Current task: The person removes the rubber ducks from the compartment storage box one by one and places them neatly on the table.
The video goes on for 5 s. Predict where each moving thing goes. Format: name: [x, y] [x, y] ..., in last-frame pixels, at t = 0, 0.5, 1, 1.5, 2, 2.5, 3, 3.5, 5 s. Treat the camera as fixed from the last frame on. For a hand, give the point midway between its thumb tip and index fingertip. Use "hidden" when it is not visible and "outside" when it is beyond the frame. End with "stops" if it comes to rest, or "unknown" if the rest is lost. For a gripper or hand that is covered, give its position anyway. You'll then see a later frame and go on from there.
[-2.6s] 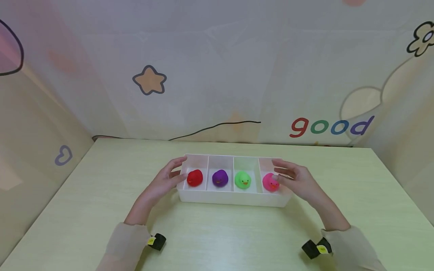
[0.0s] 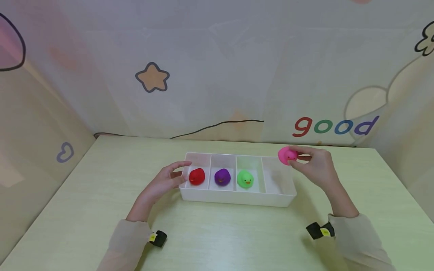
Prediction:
pink rubber duck: [288, 156] [297, 151] [295, 157] [294, 162] stops
right hand: [287, 154] [296, 148] [295, 153] [291, 157] [291, 158] [292, 155] [283, 154] [267, 161] [242, 174]

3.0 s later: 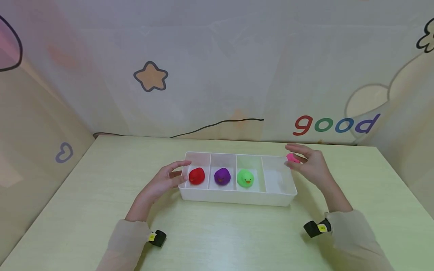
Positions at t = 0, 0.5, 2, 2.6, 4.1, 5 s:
green rubber duck: [245, 178] [245, 178] [245, 178] [242, 180] [287, 157] [313, 157]
right hand: [283, 153] [267, 160] [242, 173] [245, 176] [288, 155] [312, 154]

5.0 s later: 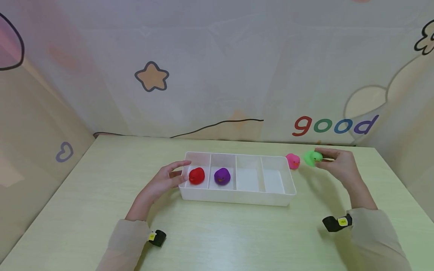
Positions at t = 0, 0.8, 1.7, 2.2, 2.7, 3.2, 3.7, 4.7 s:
right hand: [311, 154] [308, 159] [306, 158] [306, 154] [289, 156] [267, 161] [242, 166] [218, 169]

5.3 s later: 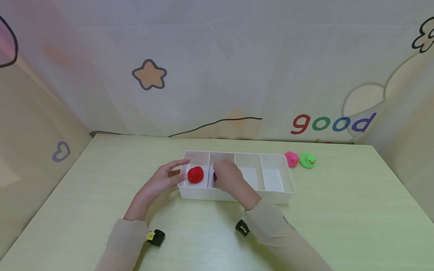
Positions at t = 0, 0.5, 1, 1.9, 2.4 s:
purple rubber duck: [216, 176] [215, 173] [220, 168] [255, 159] [280, 157]
right hand: [222, 176] [219, 174] [221, 165] [256, 156] [279, 154]

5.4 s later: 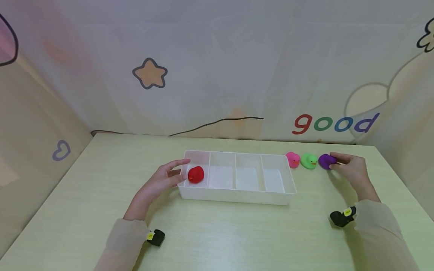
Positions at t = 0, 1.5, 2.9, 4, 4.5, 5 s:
right hand: [325, 158] [303, 153] [230, 161] [195, 165] [193, 176] [191, 173]

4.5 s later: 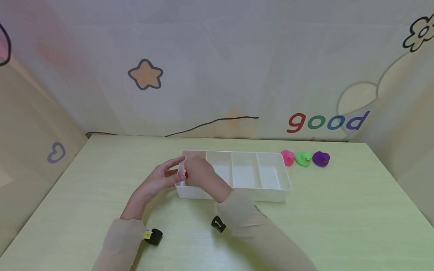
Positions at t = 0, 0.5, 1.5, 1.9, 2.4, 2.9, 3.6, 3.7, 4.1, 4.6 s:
red rubber duck: [186, 175] [190, 171] [199, 164] [214, 157] [247, 153] [277, 154] [315, 155] [319, 156] [333, 153] [340, 155]
right hand: [190, 175] [188, 173] [200, 163] [217, 157] [250, 153] [278, 151] [315, 151] [318, 151] [329, 148] [336, 149]

